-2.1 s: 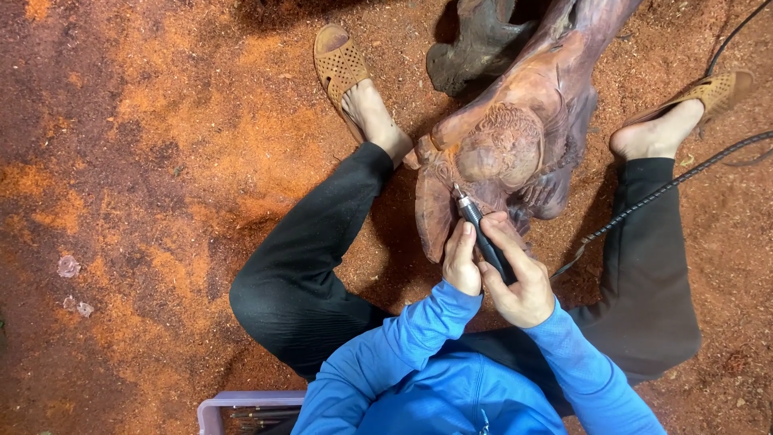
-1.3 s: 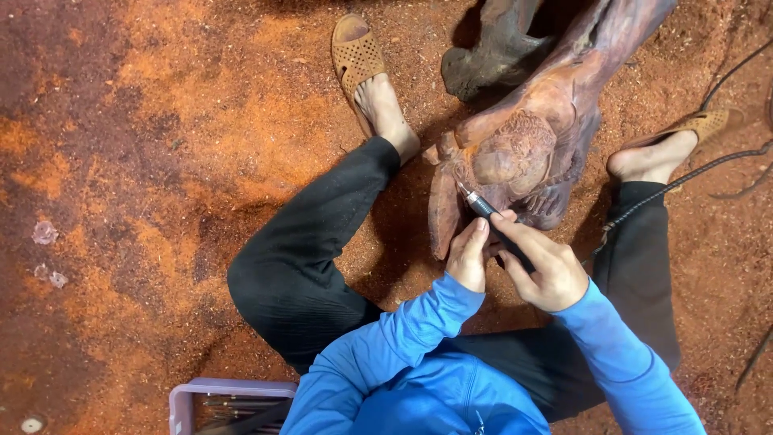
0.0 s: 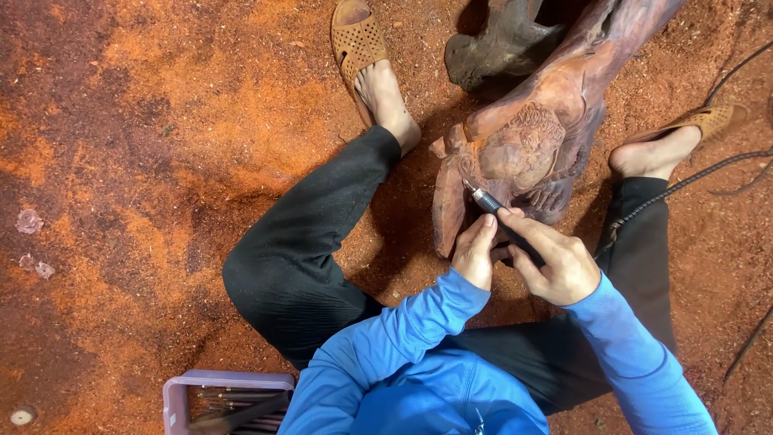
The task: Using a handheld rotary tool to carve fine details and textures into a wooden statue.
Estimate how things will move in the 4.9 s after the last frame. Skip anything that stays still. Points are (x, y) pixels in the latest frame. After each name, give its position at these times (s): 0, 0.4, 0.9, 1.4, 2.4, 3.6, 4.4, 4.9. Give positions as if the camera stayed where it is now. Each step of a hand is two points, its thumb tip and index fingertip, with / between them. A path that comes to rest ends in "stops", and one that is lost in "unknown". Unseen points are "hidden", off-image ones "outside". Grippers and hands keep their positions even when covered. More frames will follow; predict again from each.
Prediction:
black corded rotary carving tool: (506, 225) (508, 228) (505, 228) (505, 231) (499, 235) (507, 249) (495, 298) (492, 276)
left hand: (493, 216)/(513, 212) (491, 219)/(511, 212) (491, 219)/(510, 210) (491, 220)/(511, 215) (485, 227)/(501, 227) (500, 235)/(509, 233) (494, 289)/(496, 292) (486, 267)/(490, 275)
right hand: (512, 246)/(499, 216) (514, 253)/(499, 218) (513, 253)/(496, 216) (513, 258)/(496, 220) (502, 261)/(493, 222) (499, 276)/(508, 243) (489, 319)/(503, 288) (484, 297)/(496, 267)

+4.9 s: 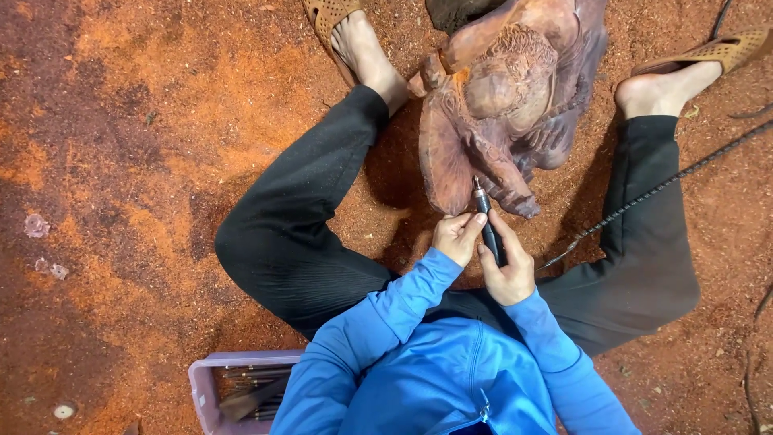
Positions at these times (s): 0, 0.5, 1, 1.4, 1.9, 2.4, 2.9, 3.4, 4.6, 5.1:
black corded rotary carving tool: (489, 226) (488, 227) (487, 226) (487, 225) (488, 227) (488, 227) (489, 230) (493, 233) (492, 249) (497, 245)
left hand: (483, 218)/(488, 225) (482, 217)/(486, 226) (482, 217)/(487, 228) (480, 216)/(484, 231) (481, 217)/(485, 231) (481, 218)/(487, 229) (481, 220)/(486, 233) (485, 222)/(487, 236) (490, 244)/(493, 257) (496, 240)/(496, 252)
right hand: (482, 248)/(491, 214) (481, 248)/(488, 215) (480, 248)/(486, 213) (481, 246)/(487, 211) (482, 248)/(487, 212) (481, 250)/(487, 215) (482, 252)/(488, 217) (484, 254)/(492, 220) (485, 271)/(495, 239) (488, 268)/(499, 231)

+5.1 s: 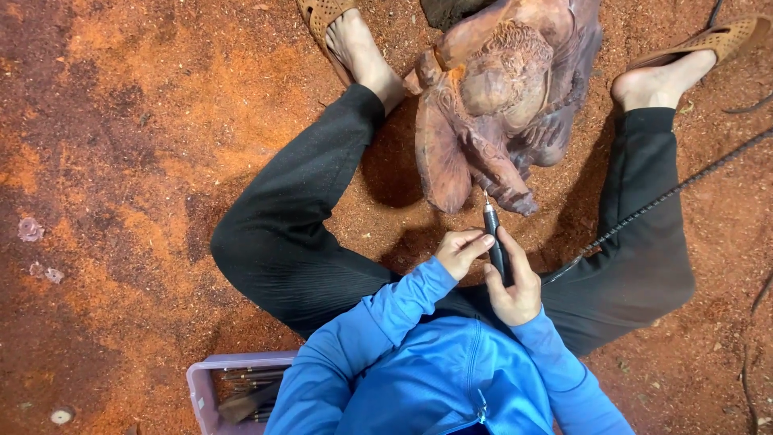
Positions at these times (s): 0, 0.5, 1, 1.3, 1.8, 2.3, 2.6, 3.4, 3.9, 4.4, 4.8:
right hand: (488, 267)/(498, 229) (485, 263)/(496, 225) (485, 261)/(497, 223) (484, 261)/(497, 222) (483, 261)/(495, 221) (481, 262)/(491, 223) (482, 262)/(491, 223) (479, 263)/(489, 225) (480, 272)/(494, 236) (479, 276)/(500, 236) (484, 286)/(506, 246)

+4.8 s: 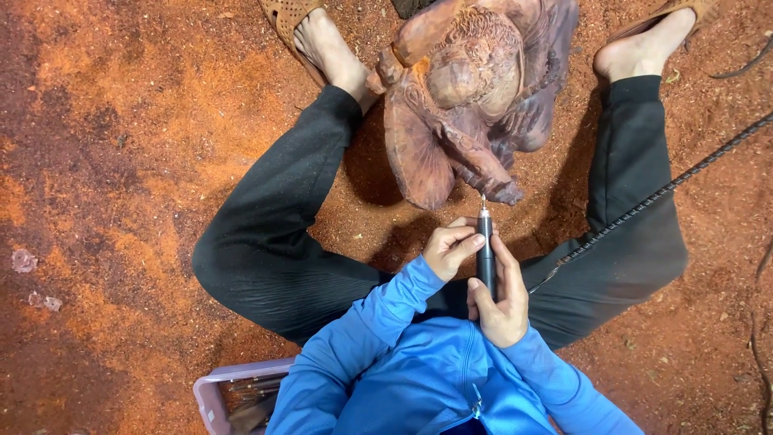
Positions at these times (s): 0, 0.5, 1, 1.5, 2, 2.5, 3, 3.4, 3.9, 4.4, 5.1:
black corded rotary carving tool: (486, 251) (498, 251) (490, 247) (482, 241) (495, 250) (478, 215) (471, 211) (464, 203) (480, 232) (527, 270) (641, 102)
left hand: (486, 238)/(491, 244) (498, 238)/(503, 242) (489, 233)/(494, 242) (479, 226)/(486, 234) (492, 244)/(499, 248) (473, 212)/(476, 215) (466, 205)/(468, 210) (466, 193)/(454, 194) (474, 228)/(479, 229) (522, 269)/(523, 278) (497, 271)/(500, 262)
right hand: (477, 281)/(495, 238) (488, 281)/(511, 238) (481, 275)/(501, 232) (474, 268)/(494, 224) (485, 274)/(508, 233) (471, 242)/(490, 197) (461, 236)/(480, 194) (458, 231)/(470, 191) (476, 258)/(489, 219) (517, 296)/(532, 260) (629, 150)/(648, 104)

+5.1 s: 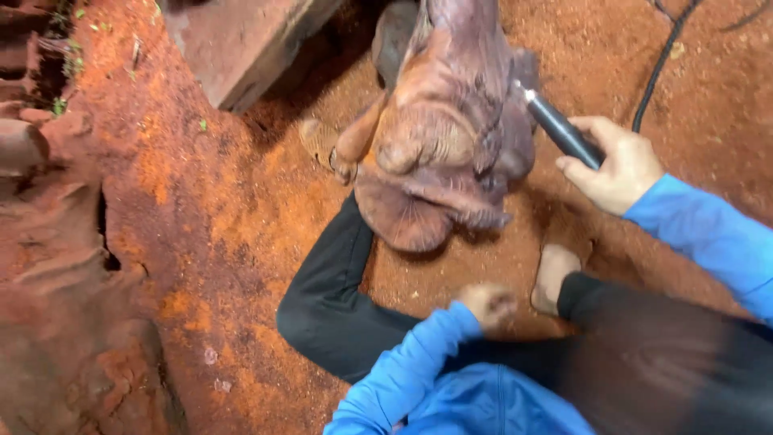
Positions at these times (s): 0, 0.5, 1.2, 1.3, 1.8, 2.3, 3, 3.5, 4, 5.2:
black corded rotary carving tool: (560, 129) (507, 147) (491, 142) (490, 141) (510, 150) (570, 116) (479, 165) (398, 207) (387, 201) (383, 198)
left hand: (510, 303)/(513, 294) (508, 187)/(486, 156) (503, 174)/(473, 149) (503, 175)/(473, 150) (513, 183)/(488, 146) (532, 329)/(538, 302) (458, 229)/(460, 207) (380, 205)/(391, 182) (367, 192)/(378, 176) (365, 188)/(369, 175)
right hand: (567, 170)/(570, 127) (510, 165)/(506, 127) (501, 153)/(488, 125) (500, 154)/(488, 126) (511, 175)/(508, 134) (567, 143)/(558, 122) (489, 198)/(470, 128) (422, 232)/(392, 189) (402, 225)/(375, 188) (401, 221)/(374, 184)

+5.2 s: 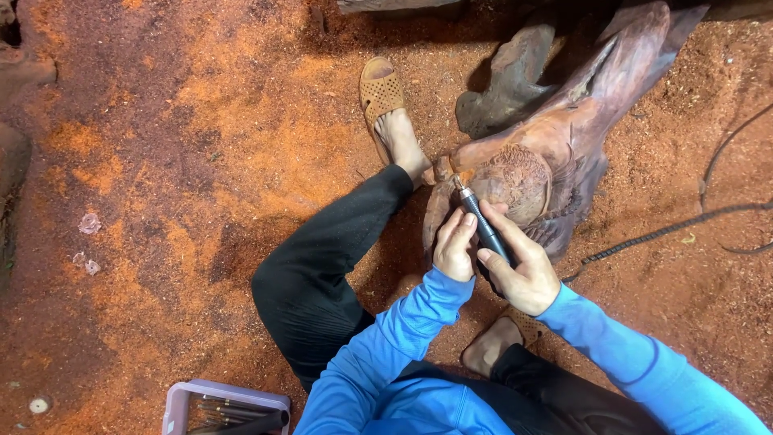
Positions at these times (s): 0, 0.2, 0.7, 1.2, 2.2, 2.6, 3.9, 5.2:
black corded rotary carving tool: (483, 227) (484, 226) (486, 227) (488, 230) (483, 227) (482, 227) (483, 230) (485, 275)
left hand: (479, 209)/(484, 198) (484, 207)/(480, 194) (482, 210)/(481, 196) (483, 212)/(485, 195) (478, 210)/(489, 200) (471, 212)/(491, 207) (470, 215)/(491, 207) (477, 244)/(497, 246)
right hand: (480, 256)/(480, 208) (480, 255)/(480, 207) (482, 256)/(480, 208) (482, 255)/(480, 208) (477, 257)/(478, 209) (478, 257)/(480, 208) (478, 259)/(479, 211) outside

